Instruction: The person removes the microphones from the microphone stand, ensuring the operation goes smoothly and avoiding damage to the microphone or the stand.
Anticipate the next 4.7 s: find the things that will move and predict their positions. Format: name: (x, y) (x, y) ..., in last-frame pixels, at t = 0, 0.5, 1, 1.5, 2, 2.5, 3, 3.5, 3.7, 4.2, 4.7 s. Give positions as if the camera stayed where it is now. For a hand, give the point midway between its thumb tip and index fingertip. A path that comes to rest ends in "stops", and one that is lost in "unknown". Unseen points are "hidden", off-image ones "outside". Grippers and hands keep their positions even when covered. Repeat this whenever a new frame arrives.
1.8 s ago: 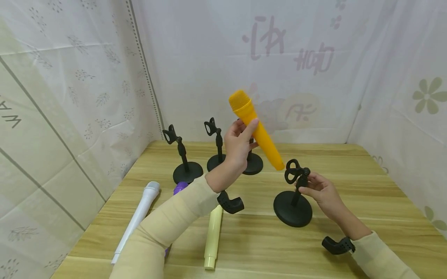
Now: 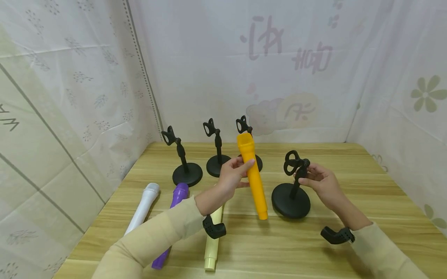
orange microphone: (254, 175) (256, 190) (257, 201) (259, 209) (259, 214) (259, 218) (260, 221) stops
black microphone stand: (295, 188) (297, 179) (298, 168) (296, 158) (294, 152) stops
left hand: (248, 160) (251, 174) (254, 184) (254, 190) (255, 196) (254, 200) (255, 203) stops
right hand: (294, 174) (296, 163) (297, 152) (295, 141) (293, 134) (291, 131) (291, 131) (290, 133) stops

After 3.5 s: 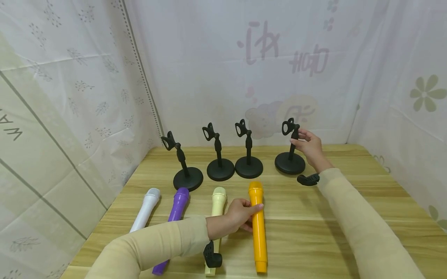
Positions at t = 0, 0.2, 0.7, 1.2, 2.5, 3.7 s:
left hand: (254, 209) (254, 209) (254, 209) (253, 207) (253, 206) (245, 193)

